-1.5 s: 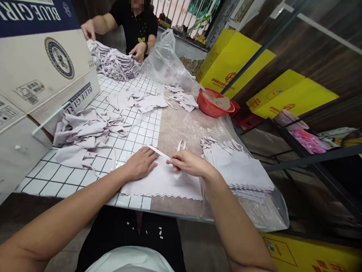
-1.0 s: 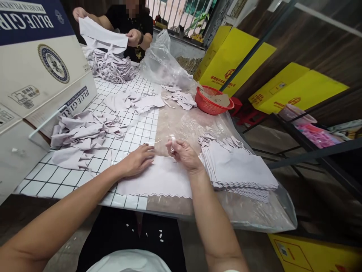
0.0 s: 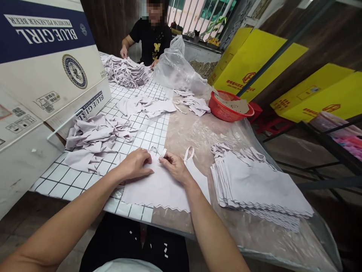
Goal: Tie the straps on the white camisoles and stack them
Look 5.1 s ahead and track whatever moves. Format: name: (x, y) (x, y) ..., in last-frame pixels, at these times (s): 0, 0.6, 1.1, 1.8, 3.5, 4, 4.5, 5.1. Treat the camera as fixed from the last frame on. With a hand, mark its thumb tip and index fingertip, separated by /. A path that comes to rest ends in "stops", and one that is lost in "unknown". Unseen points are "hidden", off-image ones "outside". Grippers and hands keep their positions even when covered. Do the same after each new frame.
white camisole: (161, 187) (161, 188) (161, 189) (161, 188) (172, 195) (189, 211) (249, 149) (327, 200)
left hand: (153, 170)/(151, 165) (156, 170)/(154, 171) (156, 170)/(154, 172) (155, 168)/(147, 170) unknown
right hand: (159, 158)/(160, 162) (159, 165)/(165, 170) (157, 166)/(166, 170) (153, 162)/(161, 167) (206, 207)/(207, 208) (215, 213)/(227, 224) (312, 139)/(321, 149) (324, 192)/(331, 204)

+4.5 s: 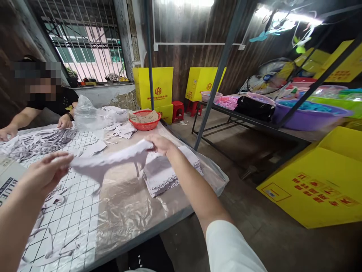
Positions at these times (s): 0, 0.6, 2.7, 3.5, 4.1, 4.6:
white camisole: (112, 161) (165, 158) (147, 167) stops
white camisole: hidden hidden (101, 191) (106, 203) (110, 205) (104, 210)
left hand: (74, 149)/(70, 156) (152, 167)/(141, 169) (116, 191)/(116, 188) (75, 218)/(76, 221) (100, 198)/(97, 196) (80, 203)/(87, 198)
right hand: (142, 137)/(145, 140) (187, 148)/(190, 153) (121, 186)/(124, 182) (124, 209)/(129, 214) (110, 186)/(110, 187) (96, 201)/(98, 197)

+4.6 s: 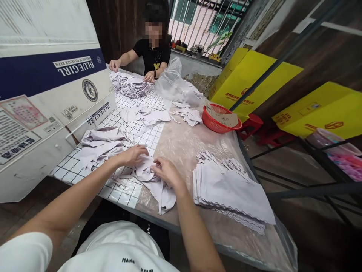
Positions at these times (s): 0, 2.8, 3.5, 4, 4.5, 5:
white camisole: (154, 180) (165, 160) (156, 156) (163, 170) (161, 173) (164, 166)
left hand: (141, 159)/(146, 158) (128, 131)/(122, 134) unknown
right hand: (152, 167)/(154, 164) (213, 168)/(209, 171) (199, 163)/(199, 166) (179, 150)/(179, 159) (181, 152)/(184, 163) (168, 171)/(165, 164)

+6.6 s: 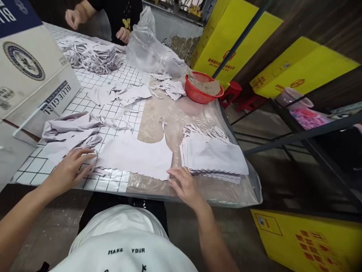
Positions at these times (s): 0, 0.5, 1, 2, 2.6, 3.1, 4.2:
white camisole: (136, 156) (139, 159) (148, 160) (133, 156) (133, 154) (135, 151) (146, 158)
left hand: (91, 166)/(97, 158) (106, 166)/(108, 157) (132, 154)/(133, 150) (171, 158)/(176, 149) (171, 158)/(175, 149) (172, 159)/(177, 148) (163, 137)/(161, 140)
right hand: (170, 179)/(165, 174) (164, 183)/(162, 171) (165, 159)/(162, 155) (167, 144)/(167, 148) (168, 155)/(167, 156) (178, 139)/(171, 146) (163, 135)/(162, 138)

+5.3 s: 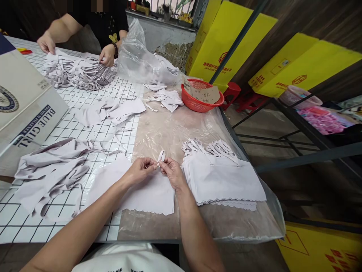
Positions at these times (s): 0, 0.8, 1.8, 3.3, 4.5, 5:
white camisole: (139, 193) (138, 197) (136, 198) (128, 188) (134, 194) (134, 194)
left hand: (159, 165)/(156, 169) (149, 181)/(149, 178) (149, 178)/(147, 182) (90, 184)/(94, 172) (128, 184)/(133, 170) (126, 184)/(131, 174)
right hand: (157, 161)/(159, 164) (151, 170)/(152, 171) (152, 177)/(154, 179) (156, 200)/(158, 181) (118, 164)/(126, 171) (118, 169)/(123, 171)

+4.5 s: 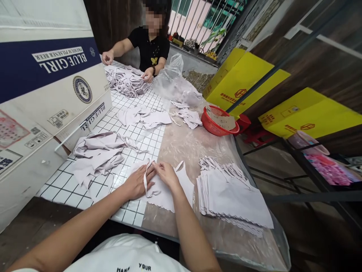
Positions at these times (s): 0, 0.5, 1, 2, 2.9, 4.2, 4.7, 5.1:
white camisole: (159, 192) (160, 192) (163, 185) (161, 160) (161, 165) (160, 168) (162, 171) (162, 173)
left hand: (154, 182)/(159, 171) (152, 182)/(156, 175) (155, 181)/(159, 169) (162, 137)/(159, 141) (160, 154)/(157, 154) (158, 157)/(157, 159) (158, 161)/(156, 162) (158, 161)/(156, 162)
right hand: (151, 162)/(156, 170) (151, 167)/(154, 170) (166, 200)/(162, 202) (162, 128)/(161, 133) (162, 141)/(164, 144) (161, 147)/(159, 149) (161, 149)/(159, 150) (160, 150)/(160, 151)

